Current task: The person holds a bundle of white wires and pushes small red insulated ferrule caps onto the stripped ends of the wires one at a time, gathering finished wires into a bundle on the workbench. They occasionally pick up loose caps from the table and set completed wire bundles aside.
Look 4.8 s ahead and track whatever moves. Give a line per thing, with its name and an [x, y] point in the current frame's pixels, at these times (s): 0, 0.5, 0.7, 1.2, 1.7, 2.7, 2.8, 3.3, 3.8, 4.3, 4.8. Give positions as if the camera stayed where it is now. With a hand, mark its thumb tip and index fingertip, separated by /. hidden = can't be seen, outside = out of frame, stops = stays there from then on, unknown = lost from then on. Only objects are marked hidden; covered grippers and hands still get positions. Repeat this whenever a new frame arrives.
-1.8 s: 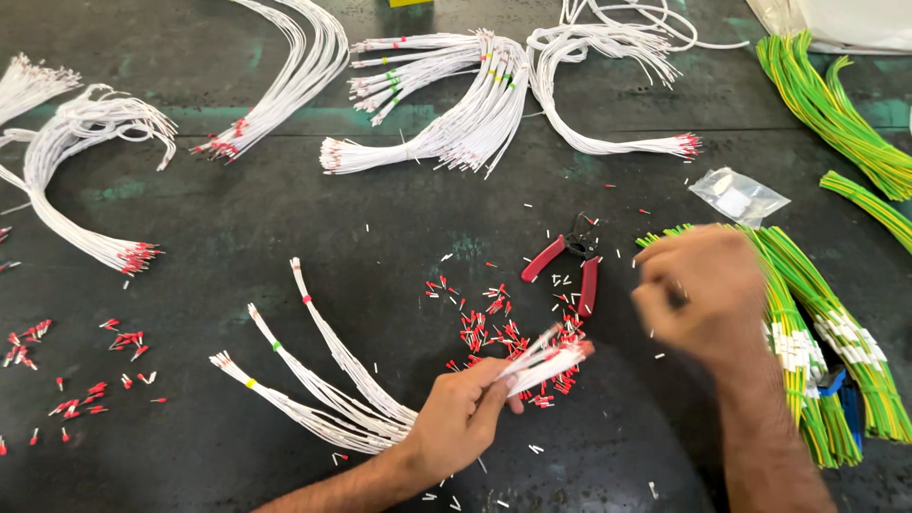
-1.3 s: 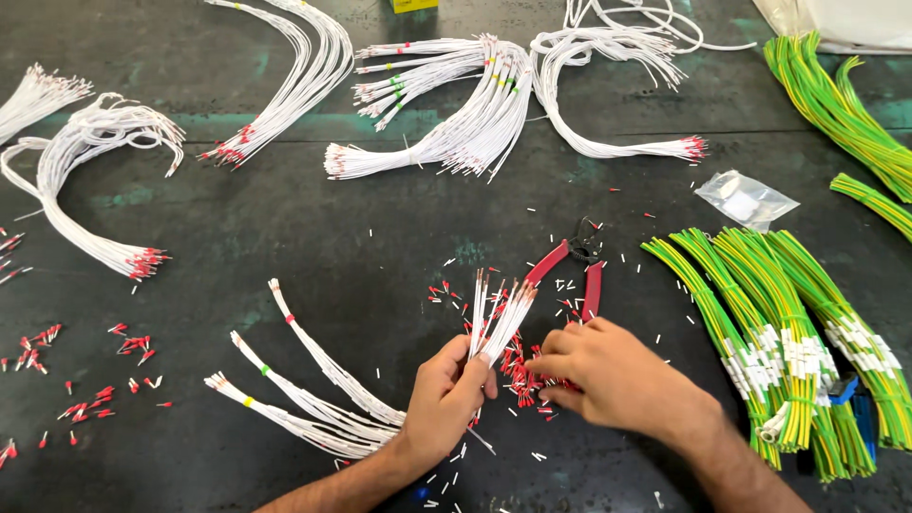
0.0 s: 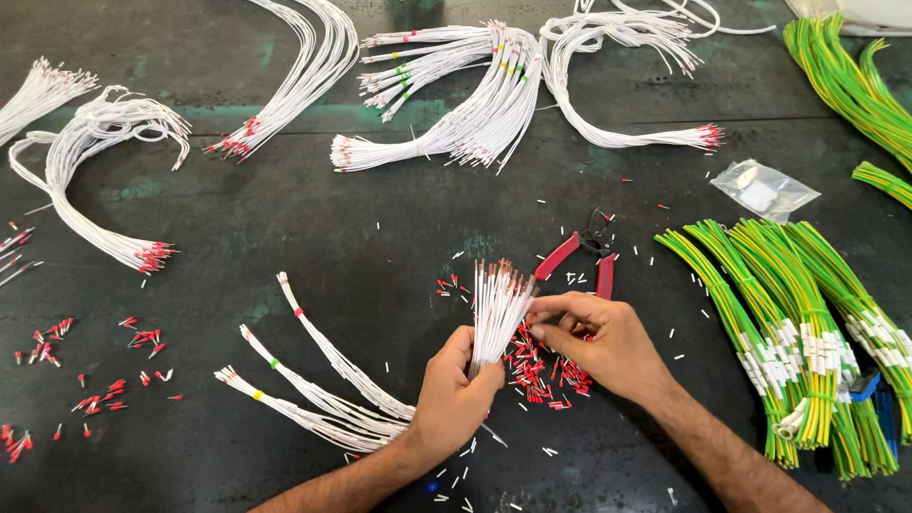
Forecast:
right hand: [538, 332]/[531, 309] [557, 305]/[545, 292] [566, 298]/[554, 283] [574, 298]/[562, 279] [576, 300]/[565, 280] [555, 313]/[546, 291] [550, 318]/[546, 296] [549, 320]/[554, 314] [547, 328]/[538, 312] [553, 317]/[543, 311] [555, 318]/[547, 312]

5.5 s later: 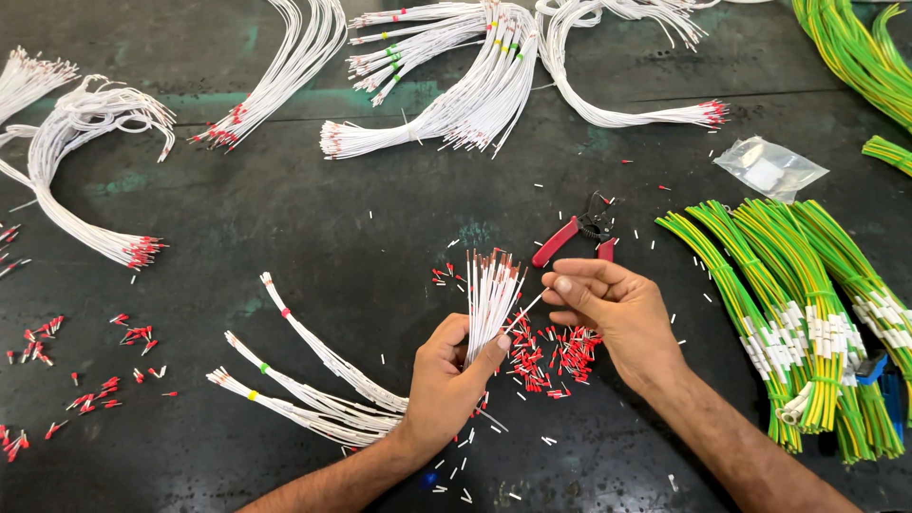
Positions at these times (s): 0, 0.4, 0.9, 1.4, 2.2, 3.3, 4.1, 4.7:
right hand: [565, 285]/[557, 267] [569, 288]/[558, 274] [570, 283]/[564, 281] [567, 286]/[560, 284] [573, 285]/[568, 278] [566, 294]/[561, 278] [560, 301]/[553, 287] [513, 366]/[514, 323]

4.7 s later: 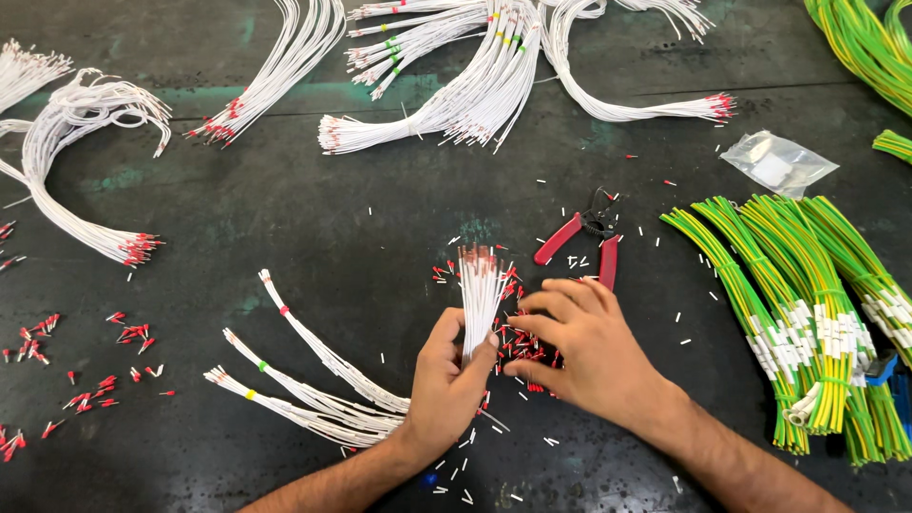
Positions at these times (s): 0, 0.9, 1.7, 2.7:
right hand: [516, 365]/[516, 320] [551, 312]/[551, 297] [570, 277]/[561, 267] [573, 281]/[563, 267]

